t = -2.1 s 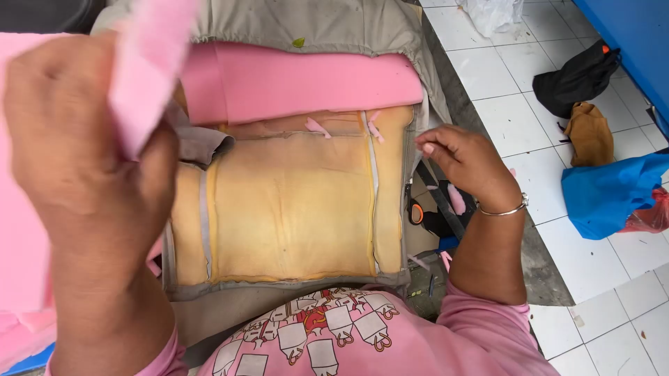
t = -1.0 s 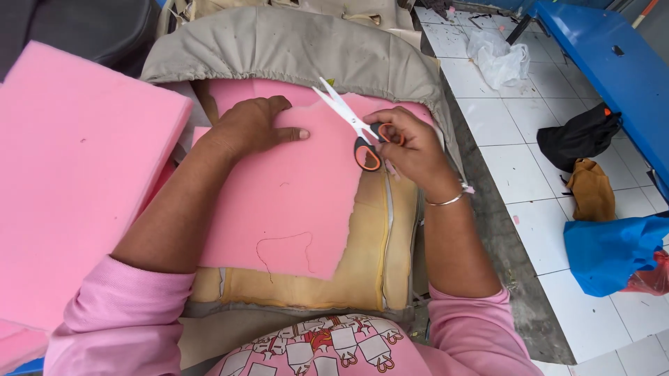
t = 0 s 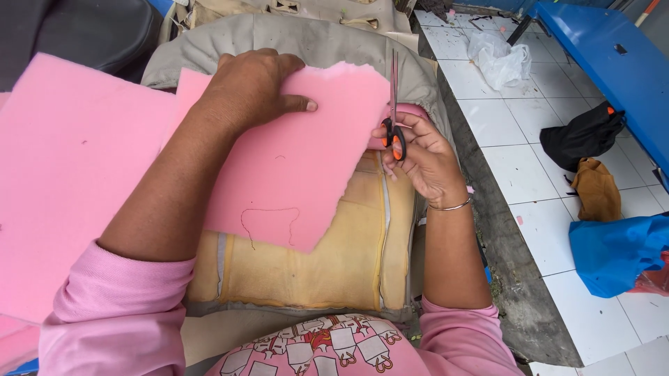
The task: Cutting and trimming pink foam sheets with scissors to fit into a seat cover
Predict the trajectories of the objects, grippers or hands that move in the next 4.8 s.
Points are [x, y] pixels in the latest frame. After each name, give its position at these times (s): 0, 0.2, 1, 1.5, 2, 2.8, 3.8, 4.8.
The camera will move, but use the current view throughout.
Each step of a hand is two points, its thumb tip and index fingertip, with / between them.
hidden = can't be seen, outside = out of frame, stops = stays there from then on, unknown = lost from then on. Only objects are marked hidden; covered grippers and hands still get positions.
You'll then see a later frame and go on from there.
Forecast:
pink foam sheet with ragged edge: [284, 159] [296, 146] [313, 53] [319, 39] [332, 39] [212, 54] [200, 43] [182, 59]
black and orange scissors: [394, 120] [471, 103] [442, 74] [427, 86] [434, 84] [365, 99] [324, 141] [301, 153]
left hand: [310, 108]/[299, 71] [323, 103]/[317, 55] [226, 55]/[211, 32] [211, 75]/[217, 71] [212, 74]/[225, 101] [318, 109]/[305, 99] [275, 107]/[266, 96] [258, 84]/[246, 87]
right hand: [396, 146]/[392, 119] [458, 119]/[457, 78] [411, 86]/[436, 63] [403, 91]/[425, 77] [410, 86]/[435, 75] [342, 106]/[357, 81] [306, 164]/[310, 134] [302, 174]/[298, 151]

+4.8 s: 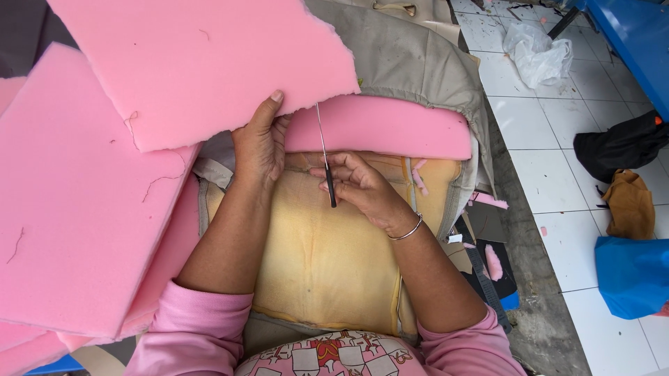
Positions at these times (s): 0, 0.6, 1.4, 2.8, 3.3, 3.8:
pink foam sheet with ragged edge: [199, 52] [241, 51] [255, 53] [268, 52] [281, 54] [298, 60]
black and orange scissors: [326, 165] [326, 154] [333, 149] [340, 143] [348, 140] [358, 135]
left hand: [283, 84]/[269, 85] [310, 98]/[297, 101] [322, 114]/[308, 113] [306, 105]/[286, 97] [319, 108]/[303, 102] [331, 116]/[314, 105]
right hand: [325, 186]/[322, 158] [328, 174]/[322, 154] [332, 168]/[329, 150] [342, 154]/[353, 123] [345, 153]/[352, 139] [351, 149]/[350, 134]

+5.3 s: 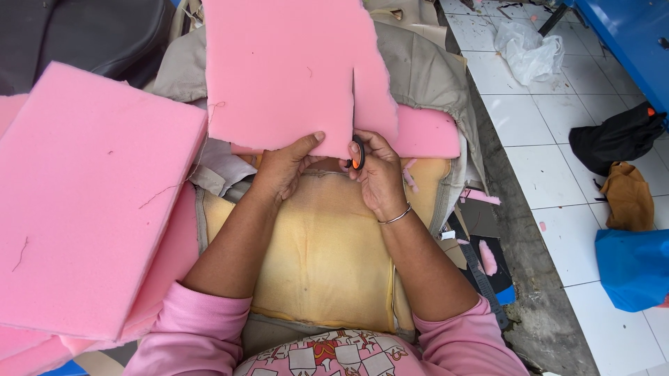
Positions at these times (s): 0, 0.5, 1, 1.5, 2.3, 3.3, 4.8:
pink foam sheet with ragged edge: [293, 68] [276, 58] [280, 50] [286, 58] [269, 61] [275, 75] [302, 82]
black and orange scissors: [355, 136] [350, 117] [353, 112] [359, 107] [353, 106] [353, 104] [387, 94]
tapered pink foam offcut: hidden hidden hidden [381, 65] [372, 65] [372, 61] [400, 56]
left hand: [327, 131]/[314, 120] [320, 124]/[308, 114] [322, 130]/[310, 117] [327, 133]/[316, 119] [322, 147]/[312, 133] [322, 157]/[313, 139] [323, 169]/[321, 146]
right hand: [350, 142]/[350, 133] [342, 120]/[344, 113] [346, 115]/[348, 105] [350, 108]/[352, 98] [345, 114]/[344, 99] [345, 109]/[349, 95] [377, 97]/[384, 81]

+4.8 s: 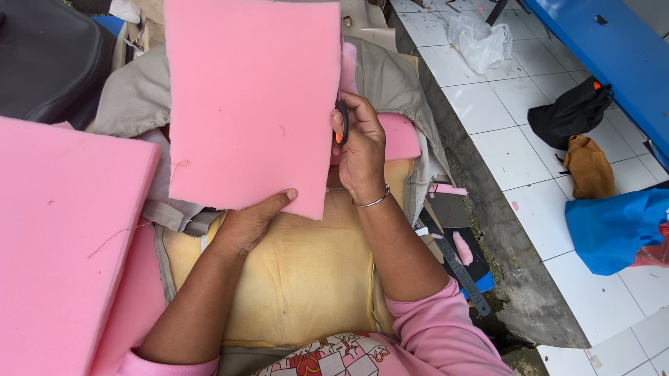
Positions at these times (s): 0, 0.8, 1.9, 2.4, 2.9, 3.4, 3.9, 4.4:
pink foam sheet with ragged edge: [254, 104] [270, 108] [243, 96] [238, 95] [215, 93] [244, 93] [260, 95] [294, 102]
black and orange scissors: [341, 107] [368, 86] [401, 73] [345, 100] [373, 82] [331, 115] [355, 96] [359, 100]
tapered pink foam offcut: [348, 68] [374, 67] [357, 116] [330, 114] [300, 94] [306, 108] [351, 70] [379, 57]
left hand: [289, 188]/[284, 165] [291, 190]/[281, 168] [223, 159]/[206, 138] [204, 158]/[216, 138] [197, 161]/[210, 143] [212, 158]/[227, 143] [249, 166]/[239, 145] [268, 172]/[263, 151]
right hand: [331, 112]/[336, 94] [364, 97]/[363, 85] [385, 93]/[404, 57] [335, 116]/[341, 91] [381, 96]/[357, 76] [346, 132]/[309, 115] [355, 111]/[345, 86] [350, 107]/[353, 83]

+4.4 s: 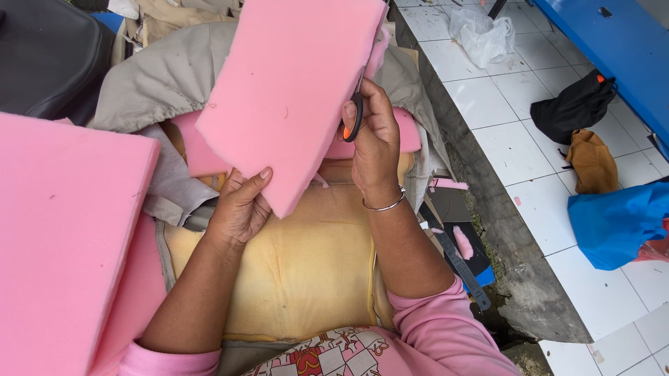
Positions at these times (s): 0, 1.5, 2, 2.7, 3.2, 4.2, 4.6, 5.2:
pink foam sheet with ragged edge: [293, 96] [214, 109] [264, 106] [243, 103] [246, 99] [259, 101] [220, 83] [182, 70]
black and orange scissors: [358, 94] [351, 99] [374, 82] [346, 93] [395, 77] [389, 72] [360, 96] [290, 117]
tapered pink foam offcut: [378, 50] [388, 179] stops
left hand: [267, 167]/[263, 146] [265, 180]/[254, 149] [261, 181]/[249, 153] [270, 178]/[245, 145] [264, 176]/[239, 145] [257, 180]/[245, 145] [300, 183]/[280, 133] [260, 133]/[255, 128]
right hand: [349, 100]/[352, 76] [327, 101]/[341, 93] [365, 109]/[380, 83] [328, 106]/[340, 88] [371, 88]/[394, 72] [370, 87]/[391, 64] [341, 101]/[357, 91] [304, 134]/[299, 107]

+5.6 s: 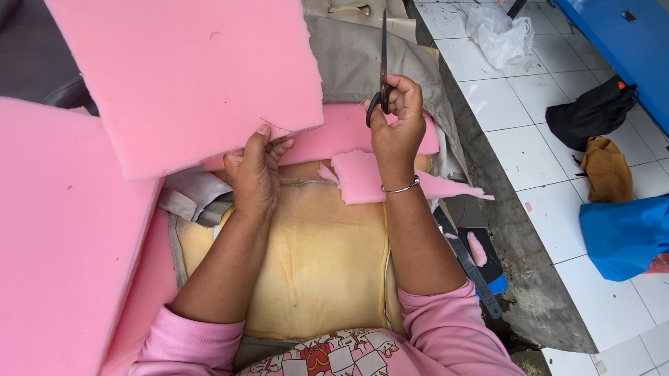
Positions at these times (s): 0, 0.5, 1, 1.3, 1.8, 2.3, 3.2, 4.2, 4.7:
pink foam sheet with ragged edge: [193, 71] [178, 76] [167, 83] [156, 84] [165, 79] [184, 79] [207, 68] [249, 77] [258, 80]
black and orange scissors: [383, 84] [328, 111] [309, 125] [308, 125] [312, 115] [318, 114] [334, 105] [357, 97] [367, 94]
left hand: [266, 127]/[261, 123] [256, 125]/[251, 121] [249, 122]/[247, 120] [247, 121]/[243, 118] [256, 125]/[255, 124] [265, 127]/[263, 128] [282, 134]/[277, 129] [298, 151]/[292, 139] [301, 159]/[296, 143]
right hand: [371, 104]/[388, 81] [325, 127]/[328, 115] [310, 148]/[310, 129] [307, 147]/[307, 130] [311, 138]/[313, 123] [314, 133]/[317, 118] [327, 120]/[334, 105] [348, 103]/[356, 93] [360, 100]/[366, 92]

